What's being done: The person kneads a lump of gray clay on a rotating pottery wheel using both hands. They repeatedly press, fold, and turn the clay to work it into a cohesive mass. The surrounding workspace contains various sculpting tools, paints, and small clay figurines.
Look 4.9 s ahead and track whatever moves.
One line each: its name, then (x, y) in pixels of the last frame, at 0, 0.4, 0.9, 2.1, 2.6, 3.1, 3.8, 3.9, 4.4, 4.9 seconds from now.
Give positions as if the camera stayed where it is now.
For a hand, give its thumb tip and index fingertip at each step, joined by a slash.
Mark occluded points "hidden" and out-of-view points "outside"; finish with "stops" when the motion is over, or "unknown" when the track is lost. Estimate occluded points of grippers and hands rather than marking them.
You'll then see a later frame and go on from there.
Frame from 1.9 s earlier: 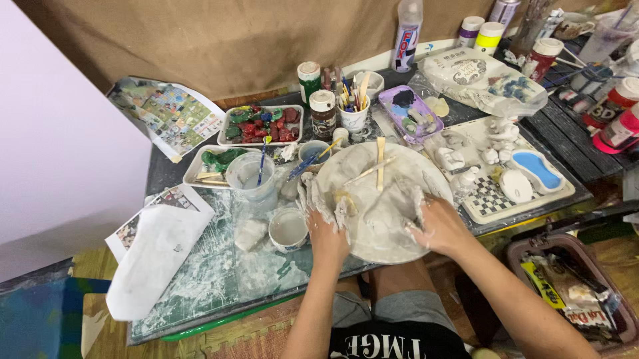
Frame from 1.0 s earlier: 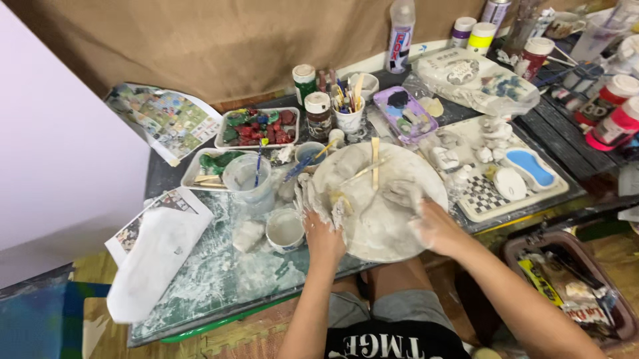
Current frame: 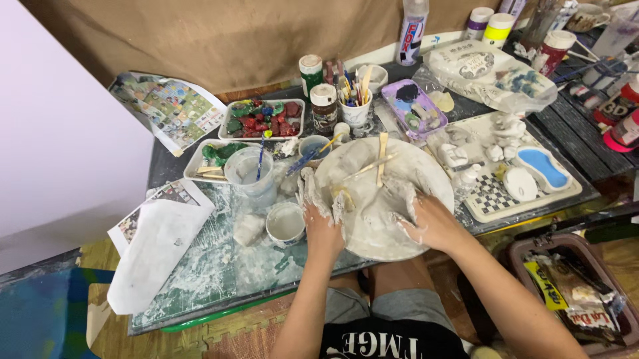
large gray clay lump: (383, 204) (393, 207) (393, 207) (385, 209) (385, 206) (385, 214) (386, 216) (382, 217) (365, 211) (359, 211)
left hand: (339, 221)/(337, 198) (335, 214)/(328, 199) (355, 239)/(344, 210) (351, 233)/(354, 215) (350, 233)/(359, 216) (356, 238)/(347, 205) (362, 239)/(354, 194) (355, 239)/(345, 197) (349, 237)/(338, 204) (343, 230)/(340, 208)
right hand: (398, 223)/(403, 194) (431, 193)/(433, 167) (406, 182)/(403, 164) (404, 189)/(392, 178) (410, 176)/(387, 176) (413, 231)/(409, 196) (416, 236)/(406, 196) (411, 237)/(403, 198) (382, 223)/(368, 191) (374, 231)/(369, 200)

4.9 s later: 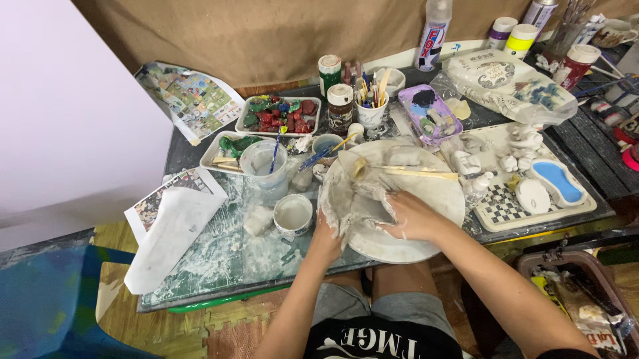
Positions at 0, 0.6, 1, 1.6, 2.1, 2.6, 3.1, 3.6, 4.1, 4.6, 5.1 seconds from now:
large gray clay lump: (367, 206) (373, 205) (378, 208) (383, 212) (383, 208) (391, 212) (392, 207) (401, 208) stops
thin pointed wooden sculpting tool: (402, 169) (402, 169) (402, 169) (402, 169) (402, 169) (402, 168) (406, 168) (403, 191) (415, 200) (426, 208) (422, 211)
left hand: (350, 224)/(349, 202) (346, 229)/(354, 210) (347, 231)/(351, 209) (349, 230)/(351, 210) (355, 228)/(352, 209) (348, 235)/(335, 206) (368, 216)/(353, 193) (396, 201)/(386, 181) (402, 227)/(408, 208) (391, 230)/(392, 210) (385, 221)/(389, 194)
right hand: (381, 228)/(378, 197) (400, 230)/(377, 209) (419, 233)/(411, 213) (409, 250)/(401, 208) (425, 261)/(414, 222) (436, 186)/(446, 171) (441, 190)/(443, 175) (422, 226)/(419, 204) (435, 225)/(434, 202) (452, 215)/(451, 202) (446, 231)/(445, 217)

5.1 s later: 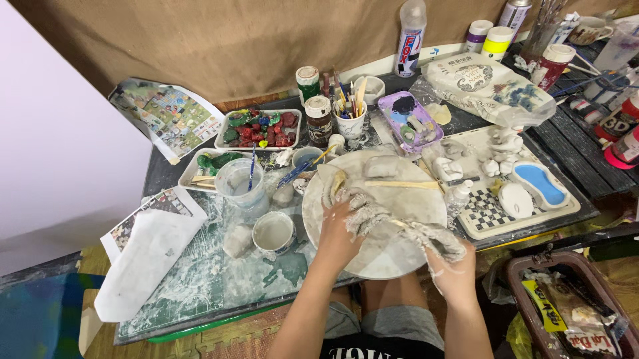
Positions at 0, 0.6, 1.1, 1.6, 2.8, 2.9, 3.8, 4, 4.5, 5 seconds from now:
thin pointed wooden sculpting tool: (399, 224) (369, 214) (363, 216) (376, 222) (449, 203) (448, 201) (396, 201) (391, 195) stops
left hand: (364, 236)/(366, 208) (375, 236)/(370, 221) (368, 226)/(370, 218) (365, 232)/(359, 204) (341, 244)/(327, 208) (342, 246)/(327, 210) (342, 228)/(337, 206) (340, 229)/(337, 206) (339, 228)/(332, 205) (341, 228)/(325, 205)
right hand: (425, 243)/(423, 229) (403, 255)/(407, 241) (390, 262)/(390, 242) (399, 259)/(395, 243) (463, 237)/(464, 225) (463, 239)/(464, 228) (414, 224)/(417, 203) (405, 199)/(416, 183) (389, 168)/(394, 148) (386, 151)/(388, 135)

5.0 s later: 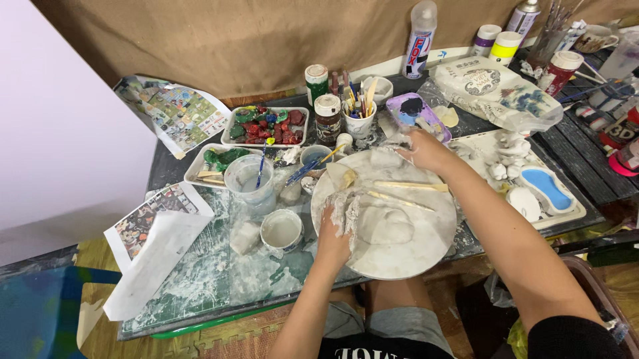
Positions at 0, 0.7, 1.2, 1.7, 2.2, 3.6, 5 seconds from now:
thin pointed wooden sculpting tool: (401, 201) (401, 201) (401, 201) (401, 201) (401, 201) (391, 185) (384, 191)
flat wooden modeling spatula: (410, 185) (410, 185) (410, 185) (410, 185) (410, 185) (434, 183) (430, 207)
small gray clay lump: (386, 158) (384, 153) (382, 157) (277, 209) (287, 218) (284, 225) (284, 225)
left hand: (350, 228)/(334, 204) (347, 223)/(347, 198) (345, 218)/(342, 193) (243, 235)/(241, 223) (287, 260)/(272, 244) (364, 186)/(377, 166) (358, 236)/(345, 213)
right hand: (397, 152)/(399, 136) (396, 166)/(401, 146) (393, 174)/(394, 145) (282, 229)/(273, 196) (296, 230)/(293, 211) (443, 197)/(441, 179) (434, 214)/(439, 202)

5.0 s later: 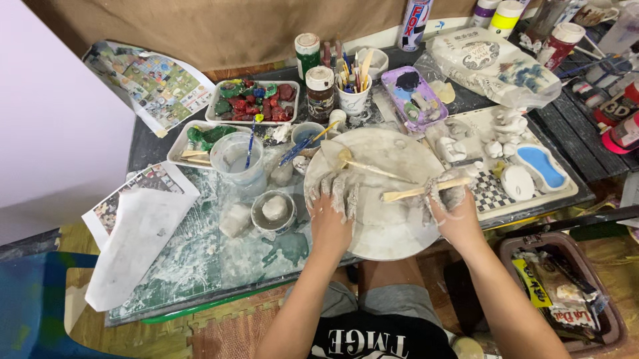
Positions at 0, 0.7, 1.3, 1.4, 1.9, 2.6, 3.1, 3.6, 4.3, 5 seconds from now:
flat wooden modeling spatula: (426, 189) (431, 185) (438, 188) (451, 188) (461, 187) (424, 197) (420, 193) (429, 190) (442, 188) (412, 195)
left hand: (352, 220)/(338, 197) (355, 222)/(340, 194) (354, 222)/(338, 194) (355, 222)/(341, 196) (358, 224)/(343, 198) (359, 226)/(341, 209) (358, 229)/(343, 205) (356, 228)/(341, 199) (359, 231)/(346, 215) (362, 226)/(351, 204)
right hand: (430, 197)/(435, 185) (433, 191)/(437, 178) (443, 190)/(448, 182) (449, 190)/(455, 182) (465, 189)/(469, 179) (431, 198)/(437, 193) (427, 191)/(430, 186) (432, 190)/(436, 189) (445, 192)/(442, 191) (422, 217)/(408, 202)

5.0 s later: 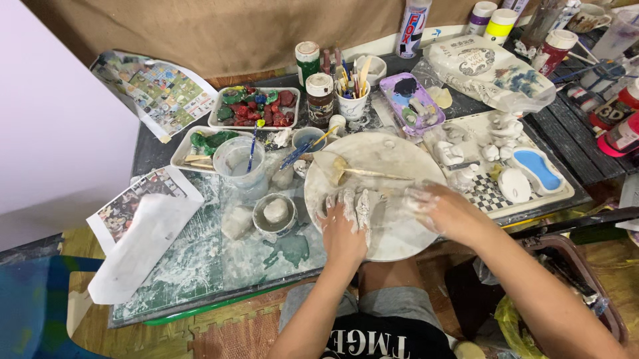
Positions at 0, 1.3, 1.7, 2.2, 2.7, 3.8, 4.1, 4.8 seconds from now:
flat wooden modeling spatula: (409, 194) (442, 198) (396, 236) (409, 243) (468, 224) (455, 216) (421, 213) (452, 198)
left hand: (362, 225)/(351, 203) (336, 223)/(334, 198) (337, 222)/(338, 198) (346, 234)/(344, 210) (356, 237)/(343, 212) (365, 240)/(356, 210) (365, 238)/(358, 208) (370, 240)/(357, 204)
right hand: (420, 215)/(406, 201) (457, 215)/(447, 199) (418, 250)/(400, 240) (432, 256)/(417, 246) (476, 226)/(467, 220) (463, 219)/(457, 215) (427, 216)/(421, 216) (464, 200)/(462, 196)

